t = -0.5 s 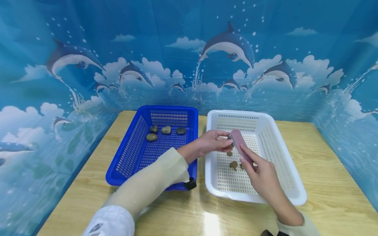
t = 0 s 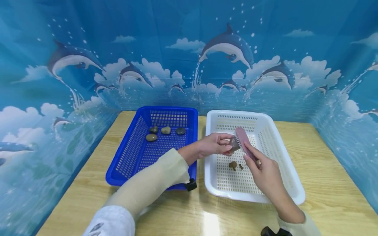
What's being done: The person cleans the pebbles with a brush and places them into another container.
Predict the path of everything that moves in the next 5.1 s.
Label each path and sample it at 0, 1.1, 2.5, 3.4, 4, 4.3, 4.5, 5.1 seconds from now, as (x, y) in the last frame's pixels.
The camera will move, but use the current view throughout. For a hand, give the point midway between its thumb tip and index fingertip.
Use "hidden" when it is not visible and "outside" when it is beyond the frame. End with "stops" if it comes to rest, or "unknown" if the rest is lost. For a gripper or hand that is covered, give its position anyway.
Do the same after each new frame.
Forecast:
brown pebble: (234, 144) (228, 143) (229, 143) (230, 148) (182, 130) (170, 135) (169, 138) (174, 136)
left hand: (233, 142) (230, 139) (231, 140) (228, 142) (181, 128) (169, 132) (165, 133) (174, 135)

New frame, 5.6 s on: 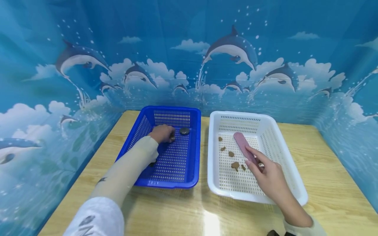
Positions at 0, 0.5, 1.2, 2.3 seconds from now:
pink brush: (245, 148) (255, 141) (270, 134) hidden
left hand: (172, 140) (172, 135) (181, 137) unknown
right hand: (247, 154) (257, 144) (267, 129) unknown

